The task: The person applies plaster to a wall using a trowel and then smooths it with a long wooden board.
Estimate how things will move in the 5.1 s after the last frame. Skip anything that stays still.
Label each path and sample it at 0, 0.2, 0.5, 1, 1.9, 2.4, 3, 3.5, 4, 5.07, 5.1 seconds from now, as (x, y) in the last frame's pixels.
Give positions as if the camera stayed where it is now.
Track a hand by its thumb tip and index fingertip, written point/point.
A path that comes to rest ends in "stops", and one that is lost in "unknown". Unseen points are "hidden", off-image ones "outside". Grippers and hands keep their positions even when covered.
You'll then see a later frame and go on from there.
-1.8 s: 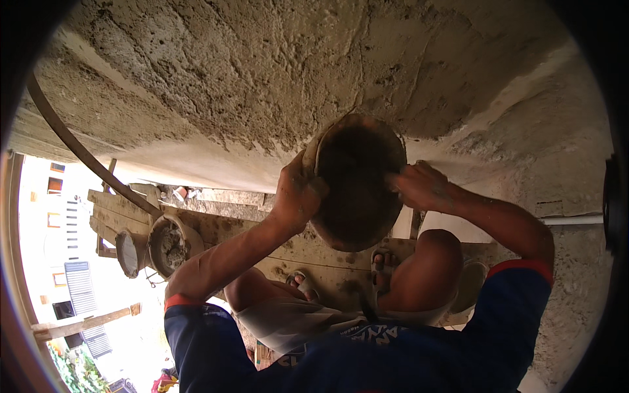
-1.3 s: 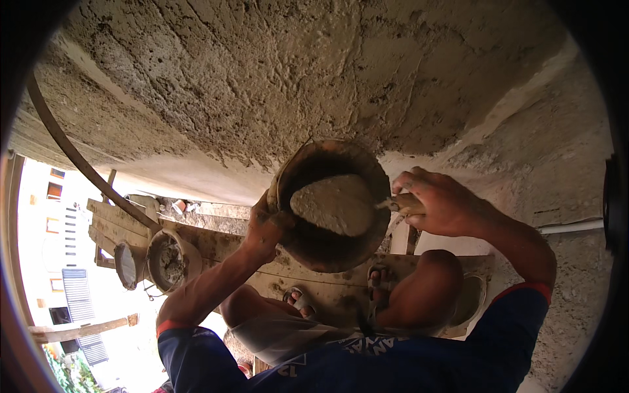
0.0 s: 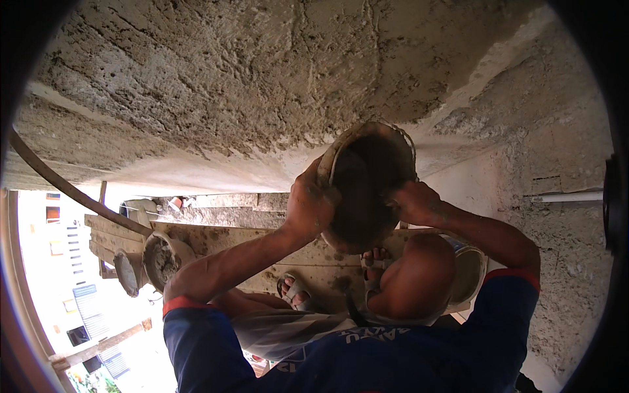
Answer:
mortar-coated plastic bucket: (367, 187) (355, 184) (338, 202) (335, 211) (383, 185) (363, 206) (384, 190) (387, 186) (349, 208) (373, 190) (373, 191)
trowel with wooden handle: (371, 198) (362, 192) (381, 200) (443, 98) (387, 192) (423, 179) (433, 178) (397, 212) (424, 209) (383, 208) (382, 209)
left hand: (332, 188)/(330, 162) (322, 193)/(319, 164) (301, 210)/(302, 185) (312, 212)/(312, 190) (350, 193)/(349, 167) (329, 210)/(329, 192) (360, 197)/(355, 173) (365, 199)/(360, 171) (320, 214)/(319, 195) (341, 208)/(336, 180) (340, 208)/(335, 181)
right hand: (400, 206)/(387, 192) (401, 208)/(385, 187) (436, 206)/(423, 180) (498, 124)/(491, 95) (419, 208)/(411, 189) (464, 170)/(458, 159) (437, 182)/(436, 173) (411, 216)/(405, 204) (463, 205)/(457, 186) (398, 217)/(388, 207) (396, 217)/(386, 205)

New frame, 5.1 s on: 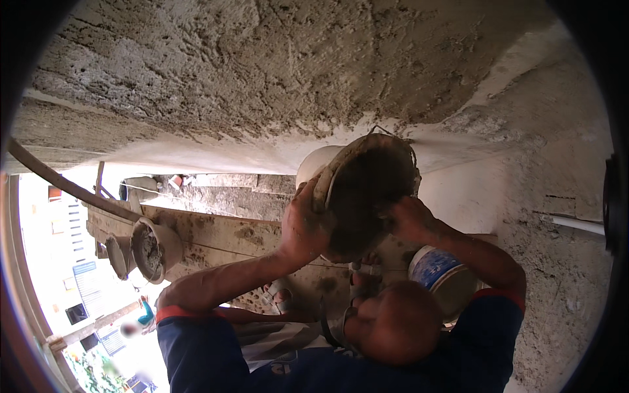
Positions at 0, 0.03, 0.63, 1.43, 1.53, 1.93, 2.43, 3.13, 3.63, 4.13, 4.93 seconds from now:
mortar-coated plastic bucket: (364, 195) (363, 195) (326, 203) (355, 190) (345, 182) (346, 177) (353, 187) (313, 209) (307, 195) (265, 179) (259, 196)
trowel with wooden handle: (376, 211) (375, 213) (428, 221) (413, 172) (392, 162) (396, 152) (375, 204) (402, 180) (389, 188) (289, 181) (343, 168)
left hand: (324, 212)/(321, 179) (323, 212)/(320, 179) (288, 216)/(286, 190) (314, 204)/(312, 164) (308, 201)/(304, 160) (305, 190)/(305, 153) (307, 200)/(308, 160) (260, 227)/(263, 190) (259, 220)/(259, 180) (232, 221)/(219, 180) (236, 207)/(214, 160)
right hand: (392, 223)/(382, 211) (390, 223)/(380, 208) (491, 224)/(484, 194) (434, 199)/(421, 173) (413, 184)/(402, 161) (414, 186)/(402, 160) (386, 212)/(377, 191) (506, 179)/(498, 145) (459, 211)/(450, 186) (322, 205)/(310, 176) (358, 174)/(355, 162)

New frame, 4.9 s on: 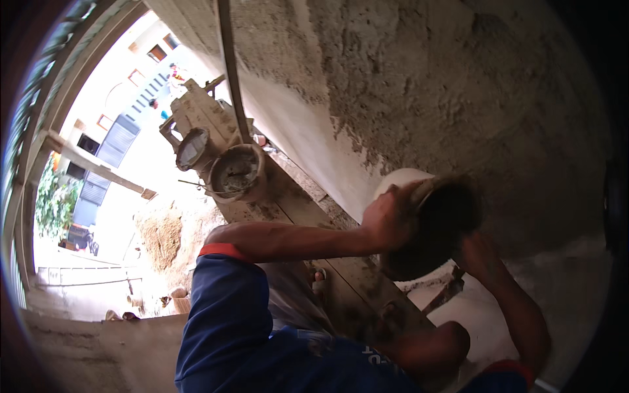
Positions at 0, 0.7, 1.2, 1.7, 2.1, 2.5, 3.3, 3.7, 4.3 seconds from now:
mortar-coated plastic bucket: (430, 222) (431, 214) (406, 222) (418, 215) (409, 200) (398, 186) (406, 188) (361, 165) (362, 170)
trowel with wooden handle: (452, 243) (444, 237) (512, 194) (459, 244) (420, 222) (427, 208) (407, 225) (408, 167) hidden
left hand: (412, 217)/(420, 182) (393, 210)/(402, 179) (370, 222)/(386, 199) (387, 208)/(391, 186) (377, 213)/(372, 183) (365, 192)/(366, 167) (374, 190)/(379, 158) (319, 173)/(322, 143) (323, 180)/(325, 146)
right hand: (458, 252)/(460, 244) (474, 271)/(476, 244) (551, 233)/(553, 214) (487, 276)/(490, 253) (417, 241)/(422, 218) (447, 229)/(443, 212) (411, 231)/(406, 221) (461, 205)/(462, 175) unknown

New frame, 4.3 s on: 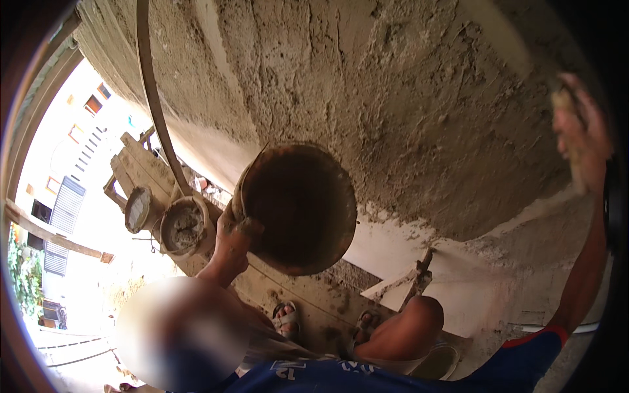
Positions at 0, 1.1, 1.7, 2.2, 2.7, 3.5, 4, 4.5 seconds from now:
mortar-coated plastic bucket: (295, 207) (263, 192) (268, 195) (276, 186) (266, 184) (160, 172) (144, 152) (94, 23)
trowel with wooden handle: (536, 64) (301, 195) (290, 162) (313, 175) (302, 209) (182, 90) (268, 76) (115, 76)
left hand: (259, 227)/(254, 191) (222, 220)/(216, 190) (240, 210)/(237, 184) (251, 199)/(246, 167) (235, 194)/(232, 164) (133, 209)/(134, 186) (106, 206)/(112, 182) unknown
right hand: (551, 114)/(548, 84) (310, 205)/(296, 196) (308, 182)/(299, 167) (332, 188)/(326, 179) (301, 212)/(298, 207) (267, 21)/(278, 27) (387, 26)/(382, 57) (98, 95)/(121, 73)

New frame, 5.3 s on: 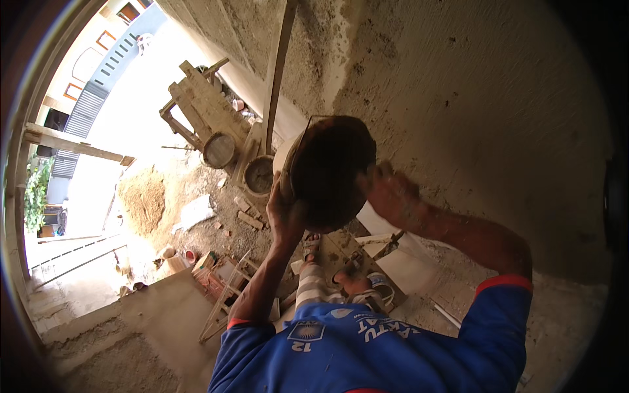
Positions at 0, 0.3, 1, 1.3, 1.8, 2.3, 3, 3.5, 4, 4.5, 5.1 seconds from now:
mortar-coated plastic bucket: (326, 173) (308, 160) (293, 167) (263, 160) (267, 186) (291, 182) (306, 171) (295, 157) (293, 153) (279, 166) (250, 214)
trowel with wooden handle: (360, 179) (338, 149) (316, 197) (301, 170) (403, 80) (346, 212) (347, 174) (334, 151) (318, 180) (304, 205) (298, 207)
left hand: (294, 204)/(277, 174) (294, 196)/(277, 163) (267, 195)/(251, 172) (240, 193)/(228, 178) (242, 211)/(232, 198) (271, 207)/(259, 193) (275, 193)/(266, 170) (281, 189)/(269, 163) (278, 187)/(274, 165) (249, 188)/(239, 170) (237, 237)/(227, 229)
right hand: (366, 191)/(358, 175) (359, 159)/(353, 148) (314, 199)/(309, 188) (326, 187)/(320, 165) (388, 95)/(395, 95) (358, 217)/(357, 211) (352, 186)/(340, 170) (348, 168)/(344, 154) (336, 169)/(330, 163) (310, 202)/(303, 201) (326, 202)/(321, 180)

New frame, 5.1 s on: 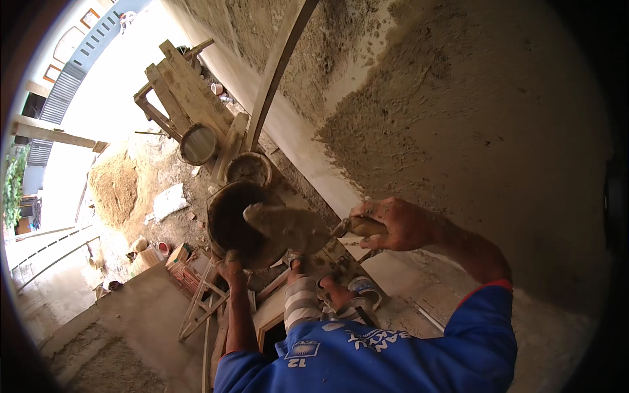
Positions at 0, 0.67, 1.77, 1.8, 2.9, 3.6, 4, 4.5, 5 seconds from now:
mortar-coated plastic bucket: (247, 224) (277, 223) (284, 215) stops
trowel with wooden handle: (310, 228) (388, 211) (288, 216) (288, 216) (288, 216) (288, 216) (288, 216) hidden hidden
long wooden screed board: (275, 64) (275, 64) (252, 113) (252, 109) (400, 169) (394, 256) (364, 231) (357, 207) (360, 206)
left hand: (233, 253)/(221, 242) (265, 246)/(258, 241) (285, 232)/(286, 232) (284, 232)/(285, 233) (301, 192)/(316, 189) (328, 205)/(337, 207) (306, 180)/(310, 183) (316, 168)/(319, 172) (326, 173)/(330, 175)
right hand: (363, 246)/(355, 216) (406, 231)/(405, 214) (285, 56)/(309, 39) (282, 48)/(307, 34) (447, 204)/(452, 182) (441, 303)/(437, 296) (396, 274)/(395, 270) (384, 243)/(381, 243) (389, 243)/(387, 244)

